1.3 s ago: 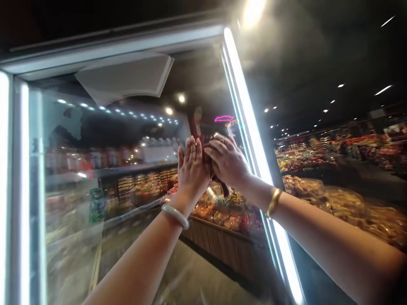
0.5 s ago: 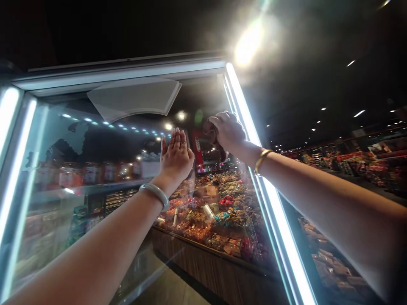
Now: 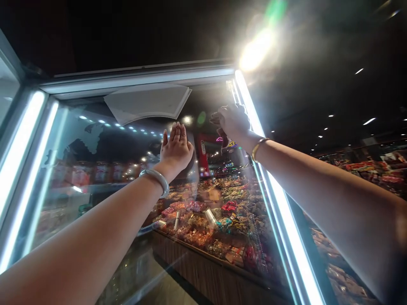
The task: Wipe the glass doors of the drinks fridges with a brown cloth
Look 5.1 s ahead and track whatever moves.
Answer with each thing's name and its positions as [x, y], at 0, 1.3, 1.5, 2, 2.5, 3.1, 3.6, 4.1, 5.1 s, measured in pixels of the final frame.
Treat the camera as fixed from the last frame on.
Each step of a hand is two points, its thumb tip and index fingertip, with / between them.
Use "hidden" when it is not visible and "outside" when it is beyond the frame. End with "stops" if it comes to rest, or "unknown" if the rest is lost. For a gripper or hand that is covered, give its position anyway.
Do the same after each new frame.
brown cloth: [221, 124] [174, 150] [188, 153] [165, 163] [137, 169] [121, 180] [126, 203] [146, 201] [177, 208]
glass fridge door: [159, 195] [168, 208] [176, 211] [181, 213] [188, 210] [189, 211] [193, 215] [187, 223] [173, 225]
left hand: [188, 142]/[182, 127] [162, 146]/[157, 130] [158, 152]/[154, 135] [138, 161]/[134, 142] [123, 166]/[115, 147] [105, 180]/[97, 159] [109, 201]/[106, 177] [129, 204]/[125, 181] [157, 207]/[153, 182]
right hand: [223, 116]/[219, 113] [166, 150]/[163, 145] [178, 153]/[175, 146] [154, 162]/[153, 160] [137, 168]/[126, 162] [122, 180]/[112, 176] [123, 207]/[116, 199] [146, 209]/[138, 198] [181, 222]/[172, 213]

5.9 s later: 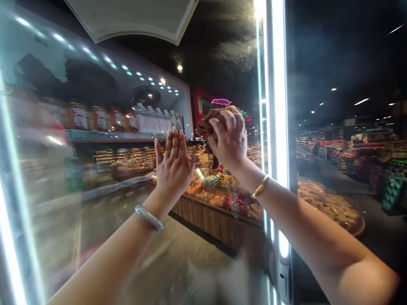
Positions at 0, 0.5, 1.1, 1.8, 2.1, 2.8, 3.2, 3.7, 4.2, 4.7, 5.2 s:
brown cloth: [213, 127] [222, 174] [224, 203] [234, 213] [208, 220] [240, 222] [227, 237] [215, 228] [214, 228] [193, 230] [173, 226]
glass fridge door: [156, 161] [155, 161] [163, 164] [164, 163] [165, 160] [175, 175] [172, 181] [178, 184] [185, 189] stops
left hand: [190, 159]/[184, 131] [212, 197]/[209, 173] [210, 213]/[207, 190] [193, 226]/[191, 204] [188, 228]/[185, 208] [189, 239]/[190, 214] [175, 241]/[170, 214] [191, 235]/[186, 210] [185, 240]/[179, 213] [164, 240]/[155, 216] [154, 243]/[143, 220]
right hand: [212, 135]/[211, 122] [226, 185]/[220, 173] [223, 214]/[218, 208] [233, 216]/[231, 209] [209, 236]/[201, 232] [238, 226]/[236, 223] [222, 243]/[217, 239] [211, 237]/[206, 234] [214, 234]/[207, 230] [192, 242]/[184, 238] [175, 238]/[165, 234]

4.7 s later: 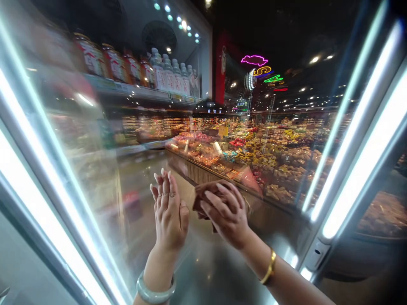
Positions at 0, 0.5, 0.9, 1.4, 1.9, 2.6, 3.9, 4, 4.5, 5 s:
brown cloth: [210, 197] [191, 189] [172, 154] [163, 146] [143, 144] [132, 194] [204, 204] [196, 208] [224, 207] [260, 207]
glass fridge door: [200, 152] [203, 153] [209, 156] [211, 154] [208, 150] [207, 156] [199, 169] [202, 170] [202, 164] [205, 163]
left hand: [182, 200]/[173, 178] [172, 201]/[161, 180] [165, 198]/[151, 179] [155, 197]/[137, 177] [144, 208]/[124, 191] [130, 225]/[101, 213] [178, 236]/[169, 215] [182, 235]/[174, 215] [202, 237]/[198, 216] [234, 243]/[235, 221]
right hand: [208, 207]/[200, 202] [192, 200]/[183, 196] [170, 166]/[165, 161] [159, 157]/[157, 150] [140, 158]/[137, 151] [126, 213]/[123, 207] [201, 218]/[195, 213] [193, 227]/[185, 224] [221, 221]/[214, 219] [255, 218]/[251, 217]

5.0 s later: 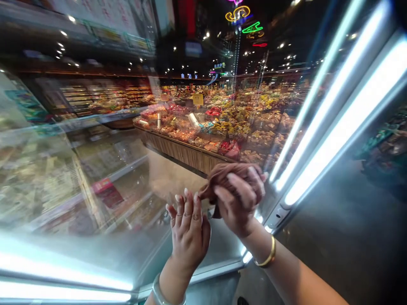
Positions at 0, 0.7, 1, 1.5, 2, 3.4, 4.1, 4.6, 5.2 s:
brown cloth: [224, 180] [242, 204] [246, 196] [251, 203] [247, 209] [217, 201] [211, 180] [194, 186] [185, 196]
glass fridge door: [159, 140] [182, 135] [180, 140] [186, 144] [193, 151] [184, 164] [174, 161] [168, 161] [169, 157]
left hand: [202, 215]/[197, 199] [227, 218]/[233, 201] [230, 225]/[233, 206] [229, 231]/[234, 213] [227, 233]/[231, 215] [207, 213]/[206, 197] [181, 218]/[176, 205] [171, 219]/[165, 206] [160, 216]/[154, 203]
right hand: [219, 191]/[215, 191] [239, 210]/[232, 213] [237, 211]/[233, 214] [249, 209]/[243, 213] [243, 219]/[237, 221] [210, 213]/[206, 215] [208, 188]/[203, 187] [192, 193]/[187, 193] [184, 202]/[180, 204]

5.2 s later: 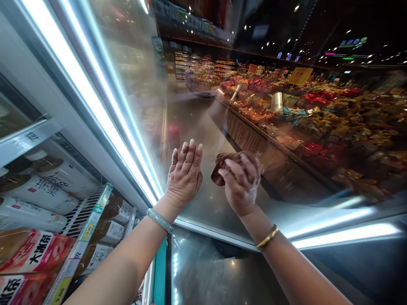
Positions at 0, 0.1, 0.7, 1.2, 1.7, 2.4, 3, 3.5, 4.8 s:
brown cloth: [229, 166] [217, 169] [197, 157] [194, 163] [209, 171] [226, 186] [260, 195] [281, 197] [251, 213]
glass fridge door: [238, 110] [239, 111] [231, 120] [226, 124] [227, 133] [225, 141] [223, 140] [224, 143] [229, 155]
left hand: [197, 168]/[200, 149] [193, 168]/[197, 150] [181, 170]/[180, 152] [175, 168]/[172, 149] [194, 183]/[195, 167] [212, 187]/[212, 173] [232, 193]/[239, 179] [249, 199]/[260, 185] [237, 209]/[244, 194]
right hand: [224, 171]/[220, 170] [208, 174]/[205, 174] [187, 168]/[180, 164] [181, 176]/[177, 173] [205, 183]/[200, 179] [228, 197]/[218, 192] [260, 201]/[251, 196] [280, 204]/[273, 200] [252, 219]/[246, 217]

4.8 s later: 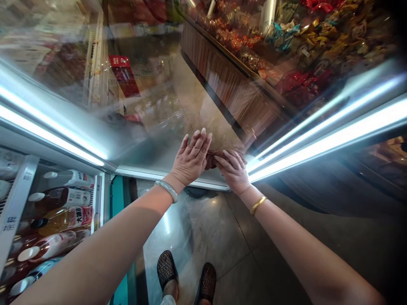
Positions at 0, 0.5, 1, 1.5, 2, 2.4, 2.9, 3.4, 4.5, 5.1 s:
brown cloth: [220, 158] [208, 149] [200, 151] [184, 145] [174, 148] [163, 147] [155, 144] [200, 150] [271, 130] outside
glass fridge door: [191, 85] [182, 95] [175, 85] [178, 85] [180, 87] [184, 87] [188, 95] [187, 92] [186, 15] hidden
left hand: [205, 155]/[210, 136] [195, 156]/[195, 137] [185, 152]/[183, 133] [169, 140]/[166, 118] [152, 140]/[141, 118] [143, 146]/[130, 123] [142, 159]/[130, 138] [183, 163]/[183, 146] [252, 151]/[277, 128] [289, 80]/outside
right hand: [220, 164]/[214, 162] [206, 162]/[197, 157] [198, 163]/[187, 158] [192, 154]/[182, 147] [178, 157]/[166, 151] [161, 156]/[152, 151] [142, 159]/[138, 154] [200, 163]/[191, 162] [254, 149]/[245, 141] [360, 17]/outside

